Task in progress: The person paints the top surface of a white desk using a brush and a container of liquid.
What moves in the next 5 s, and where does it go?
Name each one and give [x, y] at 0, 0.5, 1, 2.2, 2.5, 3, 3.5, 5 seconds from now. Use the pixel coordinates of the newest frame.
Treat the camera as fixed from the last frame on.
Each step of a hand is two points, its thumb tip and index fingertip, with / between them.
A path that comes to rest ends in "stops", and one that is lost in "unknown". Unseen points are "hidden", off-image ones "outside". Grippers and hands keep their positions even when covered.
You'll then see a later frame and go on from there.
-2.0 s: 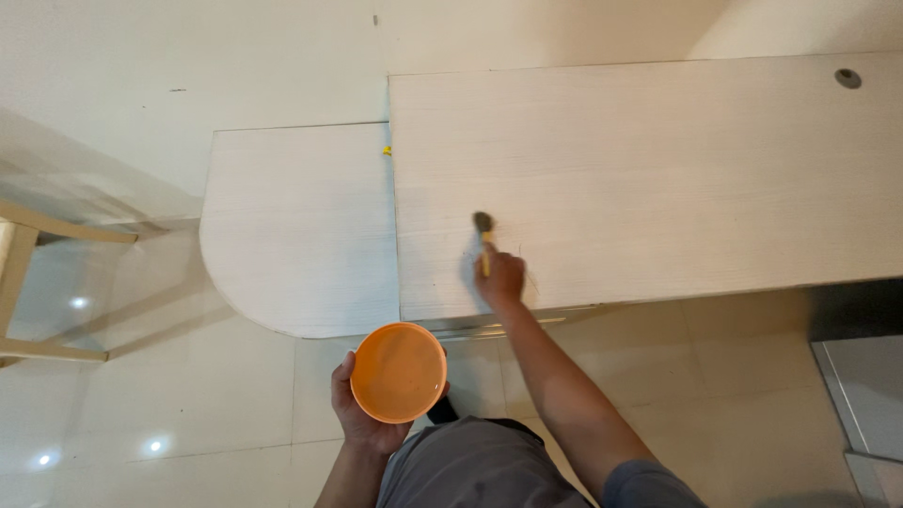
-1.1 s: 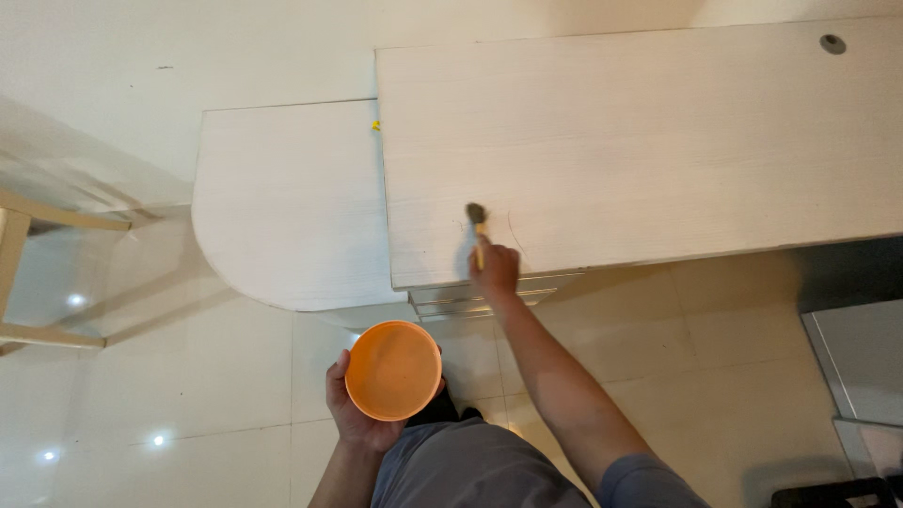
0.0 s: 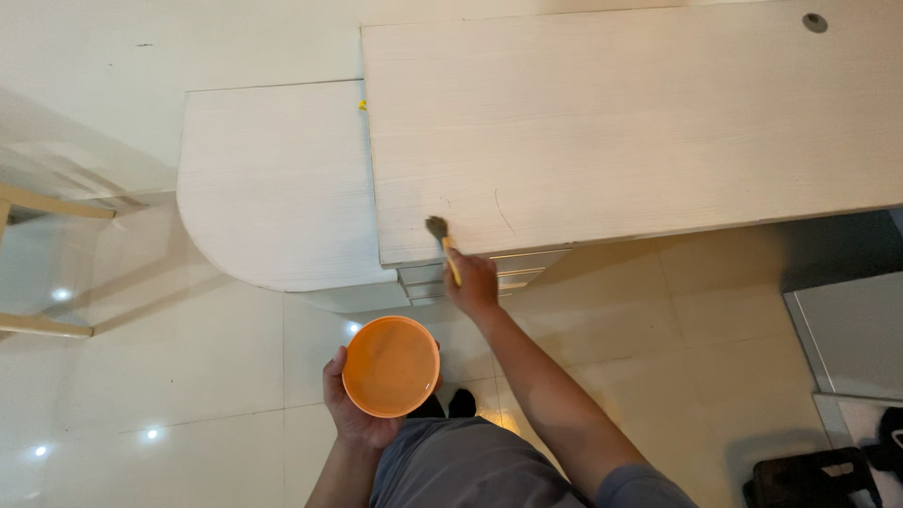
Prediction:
orange plastic bowl: [391, 367] [390, 369] [387, 372] [384, 347] [379, 339] [375, 328] [379, 321] [372, 285]
yellow-handled paintbrush: [446, 246] [480, 247] [470, 252] [510, 243] [479, 243] [486, 239] [462, 239] [516, 227]
left hand: [335, 345]/[387, 324] [336, 352]/[394, 330] [335, 356]/[388, 334] [332, 325]/[397, 307] [326, 319]/[389, 301] [322, 307]/[382, 288] [327, 299]/[388, 281] [318, 266]/[374, 250]
right hand: [447, 266]/[450, 250] [475, 268]/[481, 252] [469, 275]/[472, 256] [501, 262]/[508, 247] [471, 265]/[479, 248] [484, 261]/[489, 244] [461, 262]/[466, 245] [507, 246]/[515, 231]

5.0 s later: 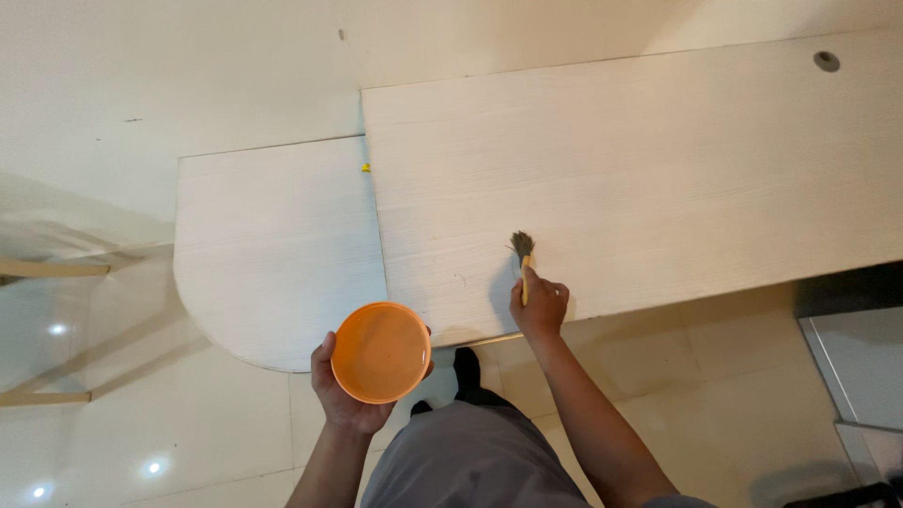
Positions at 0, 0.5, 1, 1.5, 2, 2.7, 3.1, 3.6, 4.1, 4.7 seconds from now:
orange plastic bowl: [381, 353] [379, 348] [378, 343] [385, 334] [394, 321] [397, 296] [390, 288] [391, 282] [394, 276] [403, 272]
yellow-handled paintbrush: [525, 262] [441, 273] [514, 248] [470, 255] [500, 244] [513, 227] [450, 240] [523, 220] [477, 223] [480, 213]
left hand: [325, 336]/[382, 315] [323, 332]/[383, 308] [321, 328]/[377, 308] [330, 318]/[387, 294] [338, 307]/[400, 281] [341, 282]/[401, 258] [335, 270]/[395, 248] [337, 267]/[394, 247] [339, 259]/[398, 239] [351, 255]/[406, 235]
right hand: [516, 283]/[523, 267] [441, 296]/[444, 277] [507, 266]/[516, 254] [470, 279]/[471, 261] [495, 266]/[501, 249] [509, 249]/[514, 233] [453, 264]/[454, 245] [517, 242]/[525, 226] [480, 247]/[481, 225] [478, 236]/[482, 220]

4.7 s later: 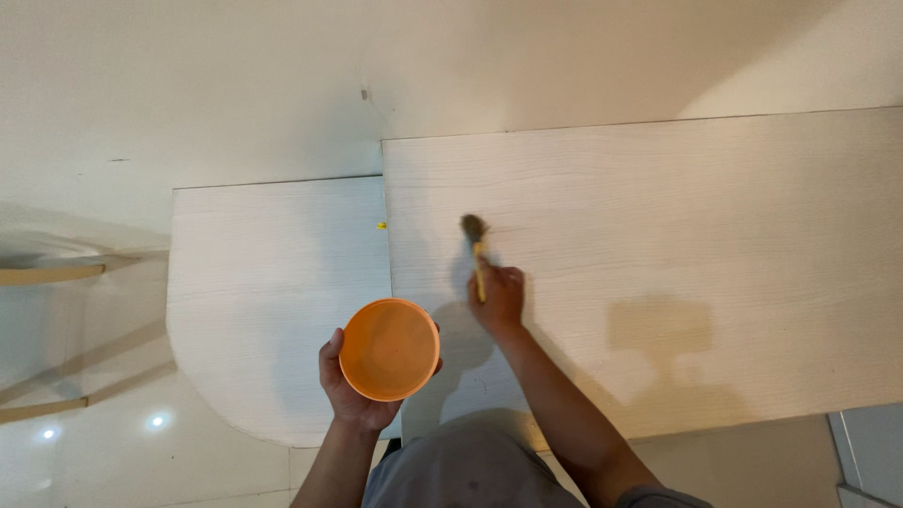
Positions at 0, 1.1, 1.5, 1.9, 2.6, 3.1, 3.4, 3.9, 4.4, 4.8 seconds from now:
orange plastic bowl: [389, 350] [403, 325] [400, 320] [393, 319] [387, 317] [381, 320] [375, 318] [375, 322] [369, 331] [370, 342]
yellow-handled paintbrush: [478, 251] [474, 232] [516, 215] [487, 205] [445, 181] [503, 180] [458, 191] [483, 193] [523, 199] [445, 203]
left hand: [333, 331]/[395, 305] [346, 304]/[410, 283] [344, 302]/[408, 280] [337, 302]/[393, 278] [331, 300]/[388, 278] [325, 304]/[379, 281] [318, 301]/[380, 277] [317, 304]/[384, 279] [309, 315]/[377, 287] [309, 327]/[376, 296]
right hand: [475, 276]/[479, 258] [475, 260]/[476, 237] [508, 240]/[516, 221] [487, 229]/[490, 209] [443, 205]/[445, 186] [495, 203]/[504, 184] [457, 213]/[460, 196] [476, 218]/[483, 199] [517, 219]/[526, 205] [446, 226]/[449, 208]

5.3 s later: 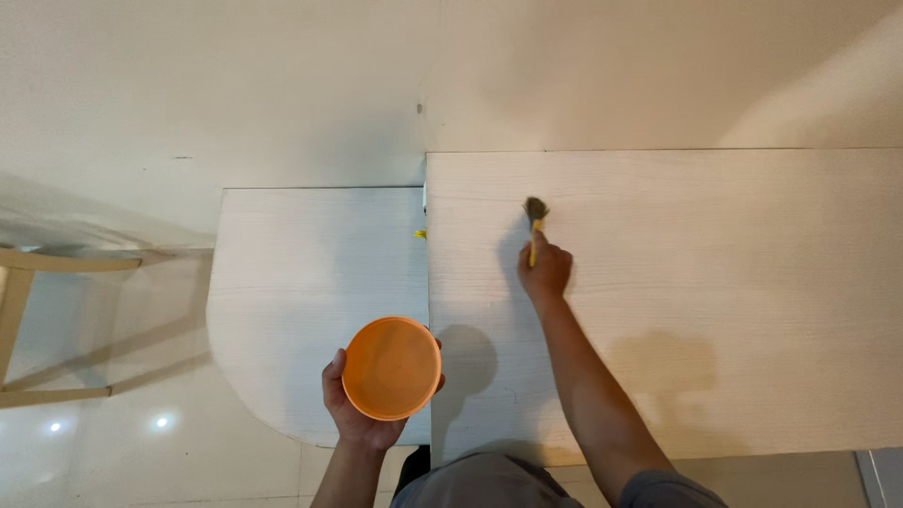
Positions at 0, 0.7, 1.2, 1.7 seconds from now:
orange plastic bowl: [391, 368] [385, 377] [380, 384] [378, 392]
yellow-handled paintbrush: [536, 227] [529, 237] [481, 246] [489, 252]
left hand: [335, 351]/[399, 325] [328, 362]/[390, 334] [322, 369]/[386, 339] [320, 377]/[386, 346]
right hand: [527, 244]/[535, 232] [521, 257]/[529, 242] [481, 269]/[483, 252] [485, 273]/[491, 257]

